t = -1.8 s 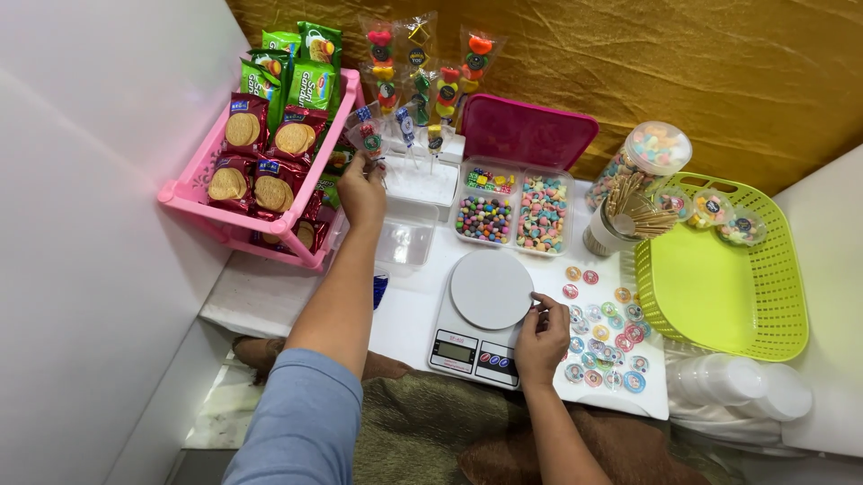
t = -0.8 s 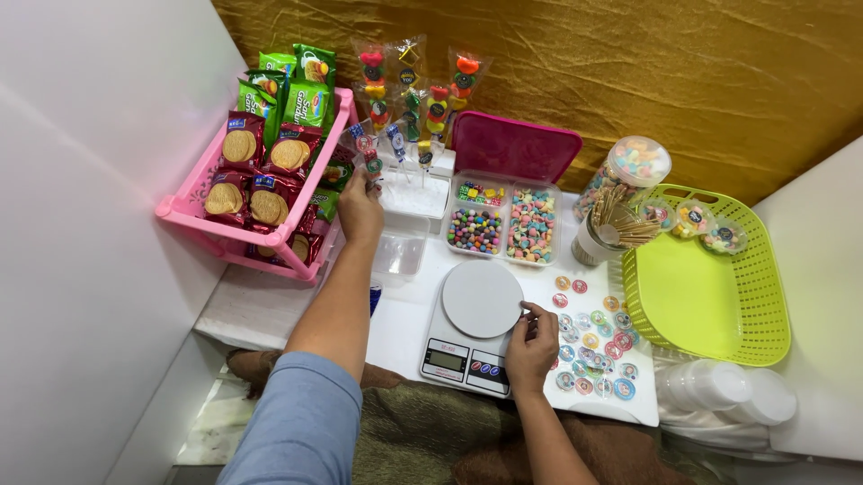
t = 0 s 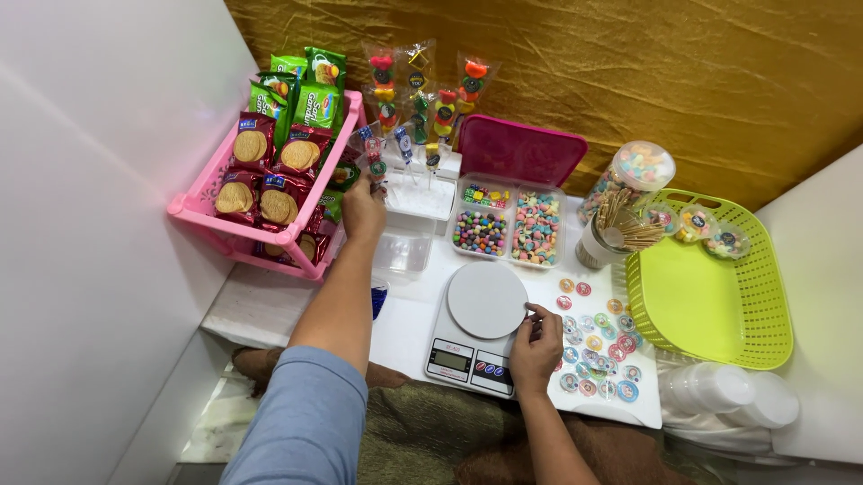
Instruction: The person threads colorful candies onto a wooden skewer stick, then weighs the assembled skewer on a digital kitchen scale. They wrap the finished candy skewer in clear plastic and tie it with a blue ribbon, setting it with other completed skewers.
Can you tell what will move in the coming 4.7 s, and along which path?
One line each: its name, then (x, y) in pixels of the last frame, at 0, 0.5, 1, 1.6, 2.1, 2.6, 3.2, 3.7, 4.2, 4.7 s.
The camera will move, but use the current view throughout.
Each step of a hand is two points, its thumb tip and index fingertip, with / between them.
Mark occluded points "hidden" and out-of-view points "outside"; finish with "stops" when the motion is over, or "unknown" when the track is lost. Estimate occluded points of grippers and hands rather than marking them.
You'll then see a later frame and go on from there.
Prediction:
wooden skewer stick: hidden hidden hidden hidden hidden (642, 231) (569, 273) (488, 320) (476, 331) (473, 337)
left hand: (385, 193)/(378, 177) (385, 190)/(378, 184) (388, 192)/(376, 181) (431, 241)/(429, 239) (457, 309)/(451, 284) (457, 308)/(450, 286) (466, 313)/(460, 287) (460, 292)/(491, 278) (406, 278)/(494, 256) (360, 254)/(431, 215)
right hand: (528, 323)/(524, 307) (528, 323)/(526, 307) (528, 324)/(526, 309) (526, 323)/(525, 308) (653, 256)/(668, 242) (658, 231)/(664, 228) (671, 305)/(673, 304) (518, 350)/(516, 323) (489, 360)/(472, 364) (484, 367)/(471, 354)

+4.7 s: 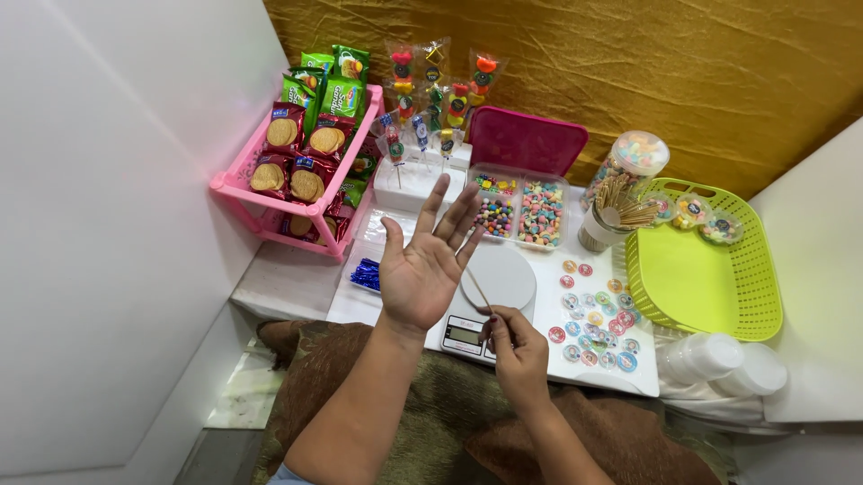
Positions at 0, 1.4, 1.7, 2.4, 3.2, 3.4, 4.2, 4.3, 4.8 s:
wooden skewer stick: (481, 294) (465, 320) (517, 286) (538, 278) (532, 277) (532, 278) (535, 280) (537, 279) (534, 286)
red cube candy with white dots: hidden hidden hidden hidden hidden hidden hidden (499, 199) (490, 252)
left hand: (382, 212)/(445, 176) (426, 239)/(452, 221) (427, 226)/(439, 248) (504, 210)/(508, 188) (493, 177)/(494, 173) (492, 178)/(491, 177) (500, 183)/(506, 185) (498, 198)/(505, 201) (480, 249)/(497, 241)
right hand: (492, 321)/(480, 310) (474, 337)/(462, 320) (531, 299)/(523, 297) (546, 294)/(545, 290) (538, 293)/(539, 288) (540, 294)/(539, 288) (542, 297)/(542, 292) stops

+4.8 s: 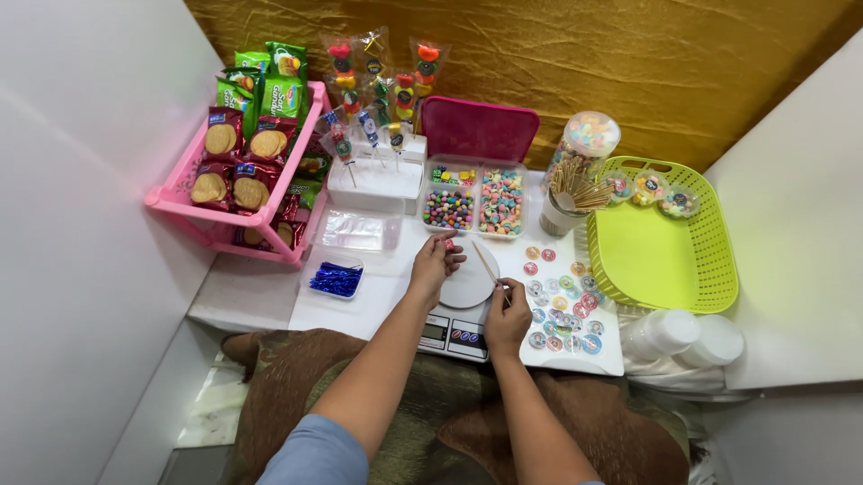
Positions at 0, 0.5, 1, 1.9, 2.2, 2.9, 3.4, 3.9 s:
wooden skewer stick: (491, 273) (489, 278) (475, 285) stops
right hand: (501, 287)/(498, 284) (501, 293)/(496, 285) (489, 301)/(483, 292) (489, 301)/(483, 292) (489, 301)/(483, 292) (487, 300)/(483, 290) (489, 299)/(488, 293) (491, 300)/(490, 295)

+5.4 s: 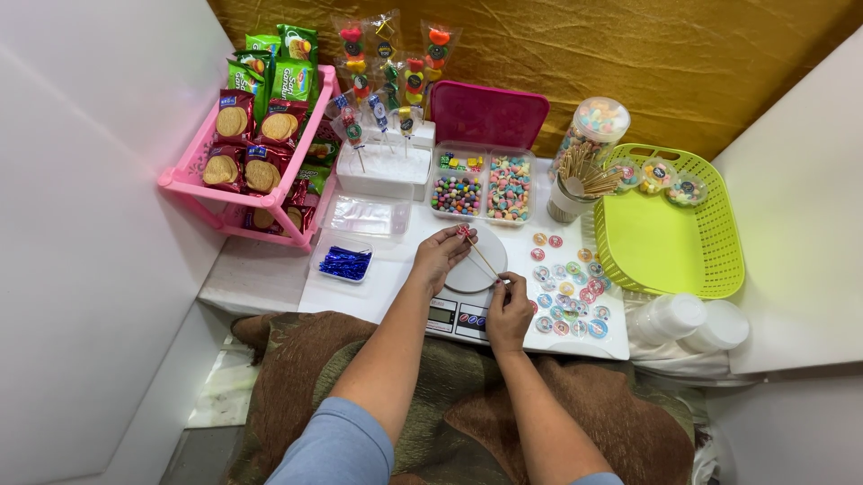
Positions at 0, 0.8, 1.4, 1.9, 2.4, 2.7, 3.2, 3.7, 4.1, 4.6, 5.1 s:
red cube candy with white dots: (462, 230) (465, 233) (466, 235) (467, 237) (468, 238) (470, 239) (472, 243) (475, 245) (477, 249) (472, 251) (486, 244)
left hand: (463, 236)/(465, 226) (465, 238)/(467, 231) (467, 240)/(469, 233) (467, 241)/(469, 235) (467, 243)/(470, 237) (469, 244)/(470, 239) (471, 247)/(474, 242) (473, 251)/(476, 245) (467, 241)/(474, 239) (457, 236)/(461, 233) (450, 182)/(458, 204)

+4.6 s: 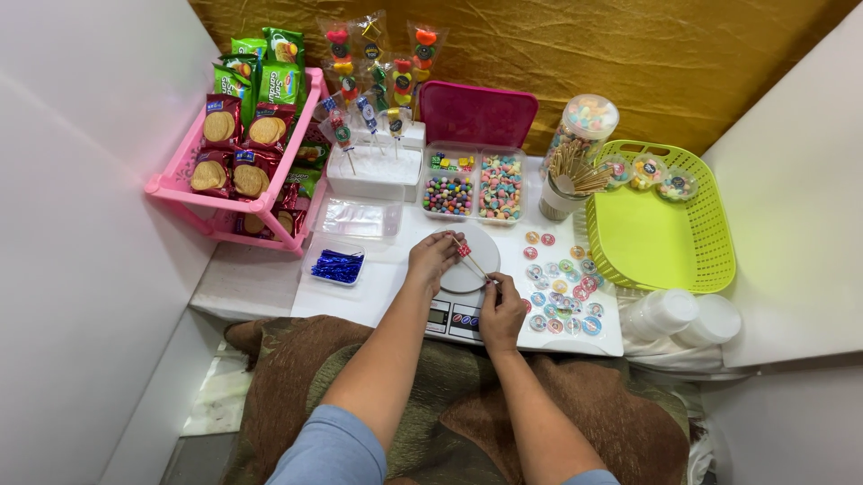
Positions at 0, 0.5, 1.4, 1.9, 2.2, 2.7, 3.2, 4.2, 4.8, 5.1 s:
yellow cube candy: hidden hidden hidden (470, 148) (471, 138) (461, 192) (458, 223) stops
left hand: (449, 236)/(453, 233) (441, 183)/(449, 204) (466, 155)/(467, 152) (464, 152)/(465, 144) (465, 144)/(469, 133) (454, 195)/(460, 187) (455, 232)/(456, 211) stops

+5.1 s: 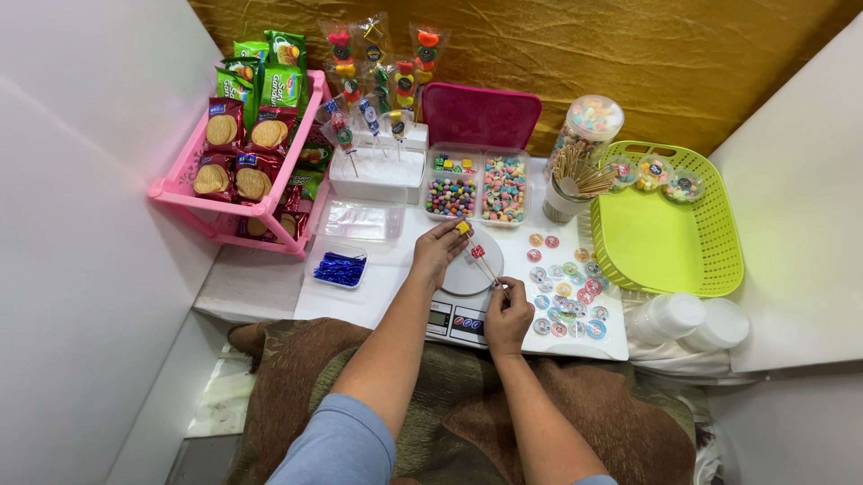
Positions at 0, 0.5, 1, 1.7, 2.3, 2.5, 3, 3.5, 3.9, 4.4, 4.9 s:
left hand: (458, 232)/(461, 217) (459, 232)/(463, 218) (461, 234)/(465, 220) (462, 234)/(461, 225) (460, 232)/(460, 225) (459, 229)/(463, 225) (465, 230)/(467, 227) (467, 230)/(468, 229) stops

